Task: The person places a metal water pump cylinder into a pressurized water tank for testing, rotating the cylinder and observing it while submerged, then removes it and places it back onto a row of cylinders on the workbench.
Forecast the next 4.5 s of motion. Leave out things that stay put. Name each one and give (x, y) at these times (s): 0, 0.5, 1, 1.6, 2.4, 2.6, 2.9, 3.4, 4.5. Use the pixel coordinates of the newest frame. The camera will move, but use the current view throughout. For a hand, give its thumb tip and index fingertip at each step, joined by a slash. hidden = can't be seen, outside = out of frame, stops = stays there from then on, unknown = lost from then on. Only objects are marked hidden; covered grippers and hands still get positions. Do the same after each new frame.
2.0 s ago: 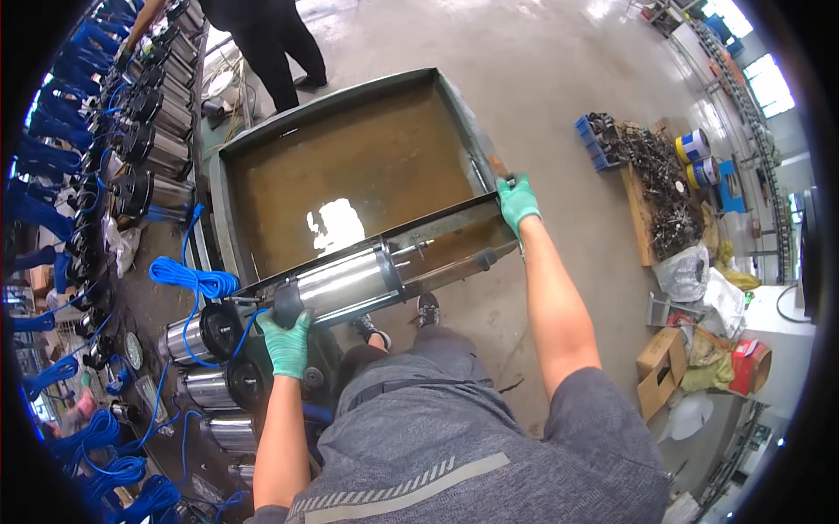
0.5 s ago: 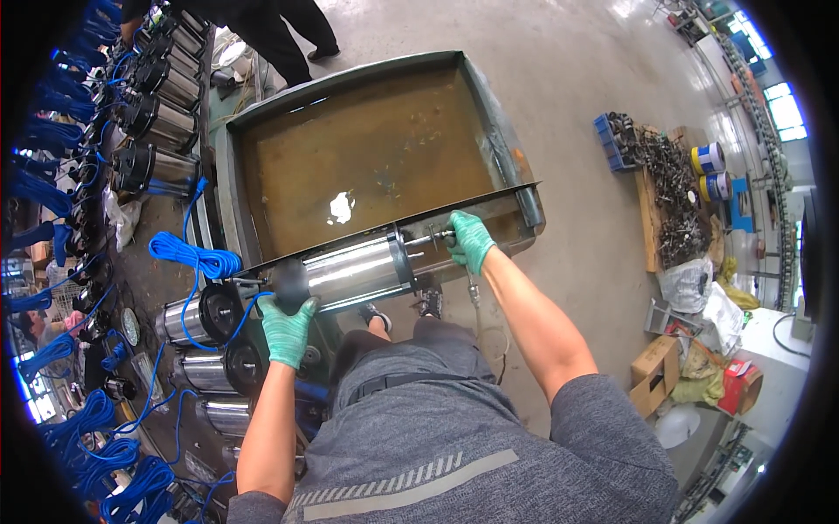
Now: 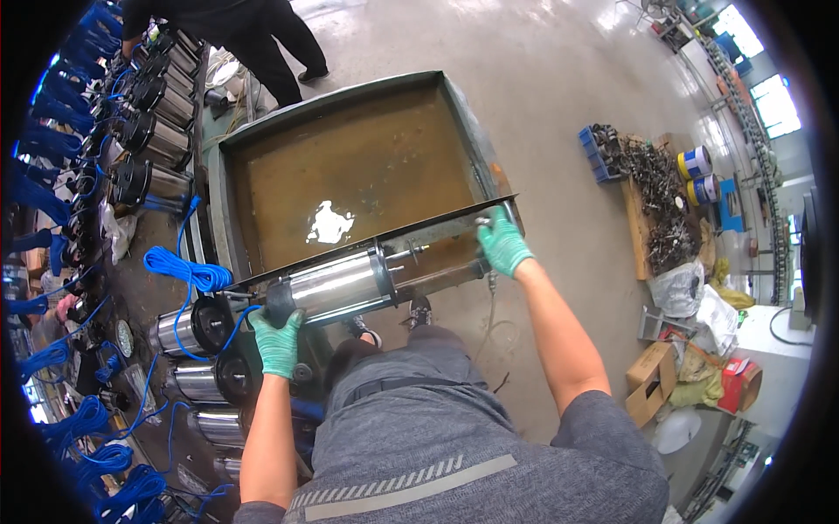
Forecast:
metal air nozzle on hose: (488, 249) (522, 228) (510, 224) stops
left hand: (298, 311)/(270, 304) (312, 307)/(280, 300) (245, 285)/(243, 289) (258, 290)/(256, 281) (258, 303)/(271, 316) (263, 310)/(275, 308) (273, 312)/(276, 298) (279, 317)/(275, 311) (274, 313)/(261, 307)
right hand: (482, 225)/(484, 216) (512, 201)/(525, 196) (368, 245)/(373, 232) (369, 252)/(369, 242) stops

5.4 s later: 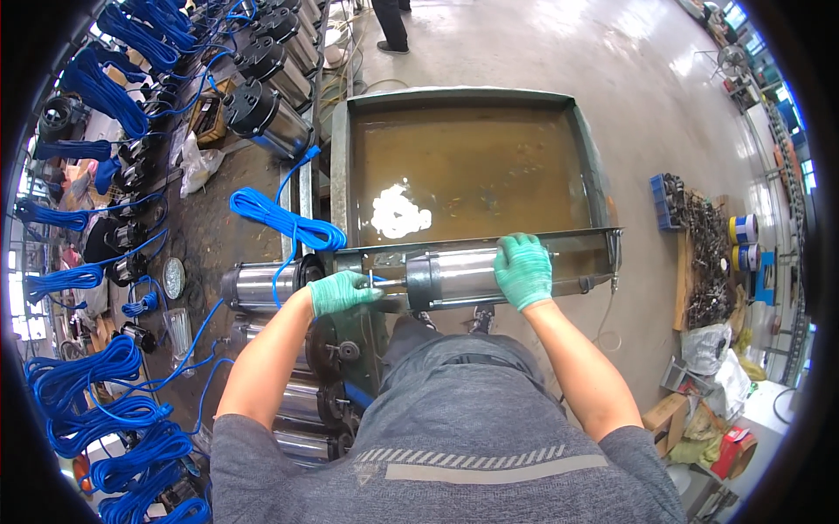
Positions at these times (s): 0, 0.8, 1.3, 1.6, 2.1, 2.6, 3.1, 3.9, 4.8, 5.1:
stainless steel pump cylinder with blue cable: (463, 278) (463, 277) (461, 275) (464, 276) (463, 276) (463, 274) (462, 276) (480, 277) (471, 288) (471, 288)
left hand: (382, 295)/(381, 293) (374, 294)/(371, 278) (367, 288)/(359, 282) (375, 275)/(382, 284) (378, 296)/(364, 287) (377, 292)/(379, 284) (371, 290)/(360, 284) (364, 283)/(357, 273) (381, 285)/(354, 257) (374, 290)/(347, 274)
right hand: (503, 251)/(506, 245) (493, 254)/(499, 250) (497, 255)/(503, 249) (499, 252)/(504, 247) (498, 251)/(503, 246) (497, 251)/(503, 247) (494, 253)/(500, 248) (486, 253)/(488, 238) (577, 235)/(581, 222) (608, 263)/(602, 270)

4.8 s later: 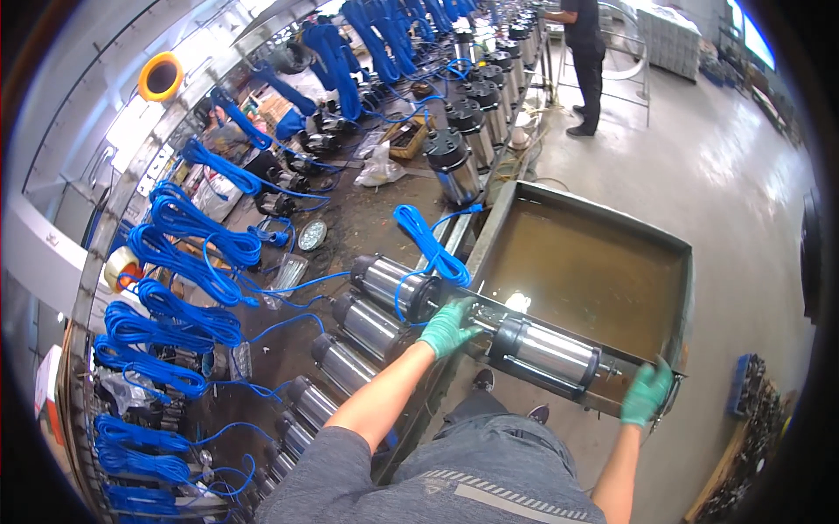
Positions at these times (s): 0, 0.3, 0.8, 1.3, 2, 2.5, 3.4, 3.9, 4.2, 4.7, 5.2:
metal air nozzle on hose: (666, 397) (666, 407) (551, 374) (437, 330) (454, 323) (455, 321) (460, 315) (685, 400) (671, 399) stops
thin dark metal hook: hidden hidden hidden hidden hidden hidden hidden hidden hidden (648, 427) (621, 439)
left hand: (481, 328)/(473, 297) (474, 325)/(463, 303) (552, 349)/(551, 312) (445, 293)/(450, 304) (470, 308)/(471, 322) (470, 310)/(469, 322) (447, 272)/(453, 275) (577, 329)/(574, 319) (541, 328)/(541, 317) (456, 326)/(456, 316) (432, 335)/(431, 325)
right hand: (649, 366)/(657, 357) (665, 415)/(657, 420) (553, 384)/(557, 368) (575, 360)/(580, 350) (591, 358)/(594, 347) (589, 361)/(593, 348) (569, 359)/(577, 341) (667, 427)/(670, 429) (656, 424)/(659, 428) (646, 421)/(653, 418) (634, 442)/(641, 440)

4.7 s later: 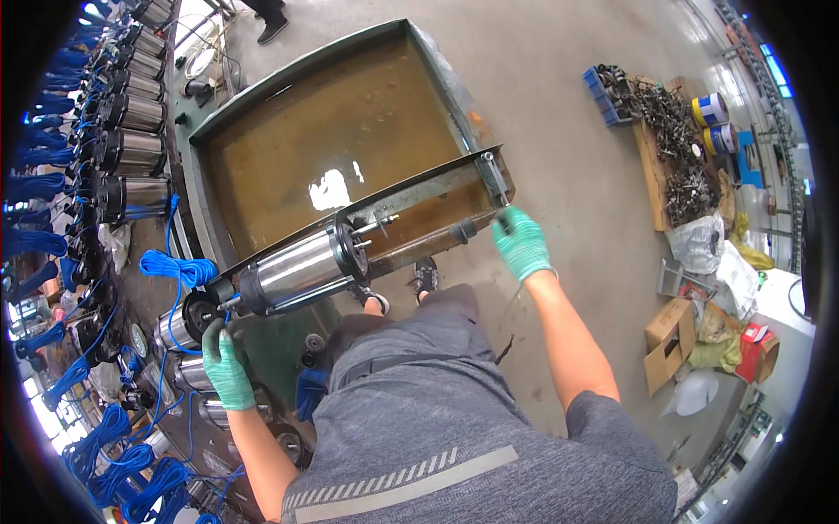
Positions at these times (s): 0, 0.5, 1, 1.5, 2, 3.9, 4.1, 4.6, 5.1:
stainless steel pump cylinder with blue cable: (302, 269) (302, 269) (302, 269) (302, 269) (285, 275) (310, 178) (307, 174) stops
thin dark metal hook: (503, 225) (482, 260) (520, 234) (399, 240) (362, 226) (363, 133) (374, 142) stops
left hand: (222, 331)/(220, 320) (227, 348)/(221, 340) (247, 314)/(236, 306) (241, 337)/(234, 335) (235, 318)/(241, 317) (265, 229)/(265, 234) (260, 233)/(258, 233) (255, 223)/(257, 235) (257, 222)/(257, 236)
right hand: (494, 223)/(501, 213) (501, 253)/(507, 244) (552, 263)/(549, 273) (427, 235)/(415, 242) (383, 202)/(368, 203) (368, 120)/(363, 124) (388, 142)/(388, 138) (385, 156)/(386, 152) (387, 155)/(388, 151)

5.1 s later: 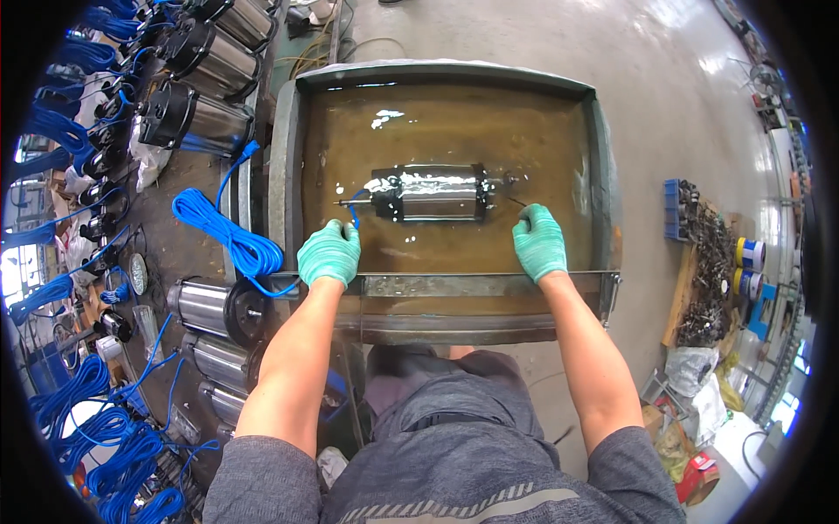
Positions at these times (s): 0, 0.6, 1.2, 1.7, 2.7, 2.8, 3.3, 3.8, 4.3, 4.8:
stainless steel pump cylinder with blue cable: (431, 193) (433, 193) (432, 192) (430, 195) (430, 192) (431, 193) (430, 196) (426, 209) (400, 316) (404, 348)
thin dark metal hook: (514, 200) (513, 200) (513, 202) (514, 201) (514, 200) (515, 201) (520, 200) (542, 194) (593, 282) (546, 320)
left hand: (350, 223)/(341, 236) (347, 224)/(339, 236) (347, 225)/(339, 236) (349, 224)/(340, 237) (351, 225)/(342, 239) (355, 226)/(344, 239) (365, 229)/(353, 237) (320, 209)/(326, 213) (227, 298)/(239, 302) (278, 350)/(271, 351)
right hand: (523, 220)/(525, 215) (522, 220)/(524, 215) (522, 220)/(524, 215) (524, 220)/(526, 216) (526, 221)/(526, 216) (527, 220)/(528, 216) (536, 207)/(530, 199) (586, 151)/(572, 154) (682, 230)/(662, 234) (608, 275)/(590, 278)

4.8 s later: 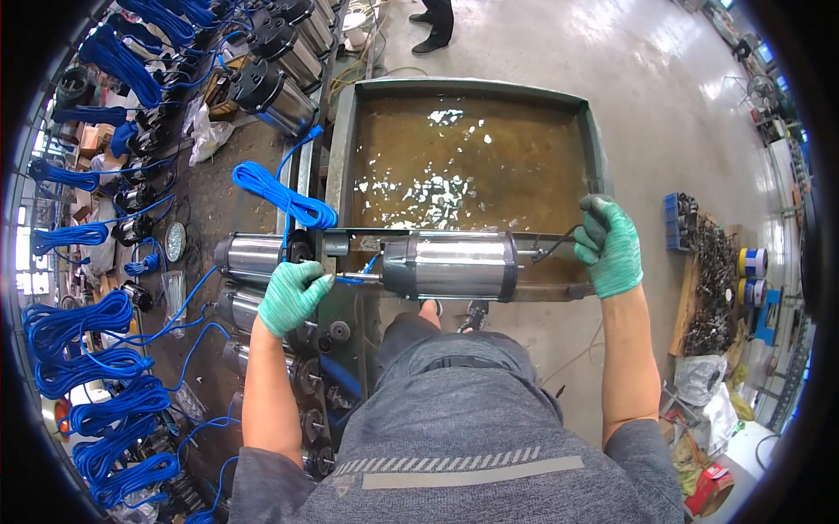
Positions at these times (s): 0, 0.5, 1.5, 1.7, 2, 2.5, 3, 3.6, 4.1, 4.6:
thin dark metal hook: (558, 242) (547, 290) hidden hidden hidden hidden hidden hidden hidden hidden
left hand: (333, 278)/(324, 282) (337, 328)/(325, 323) (348, 298)/(347, 272) (353, 296)/(351, 270) (354, 297)/(354, 272) (361, 267)/(362, 283) (358, 277)/(361, 267) (358, 259)/(365, 274) (359, 257)/(360, 283) (358, 265)/(364, 272)
right hand: (599, 201)/(586, 205) (571, 261)/(563, 265) (571, 292)/(576, 288) (573, 289)/(579, 282) (534, 270)/(539, 249) (536, 267)/(541, 259) (536, 249)/(534, 272) (538, 255)/(532, 254) (541, 256)/(534, 259) (540, 273)/(535, 252)

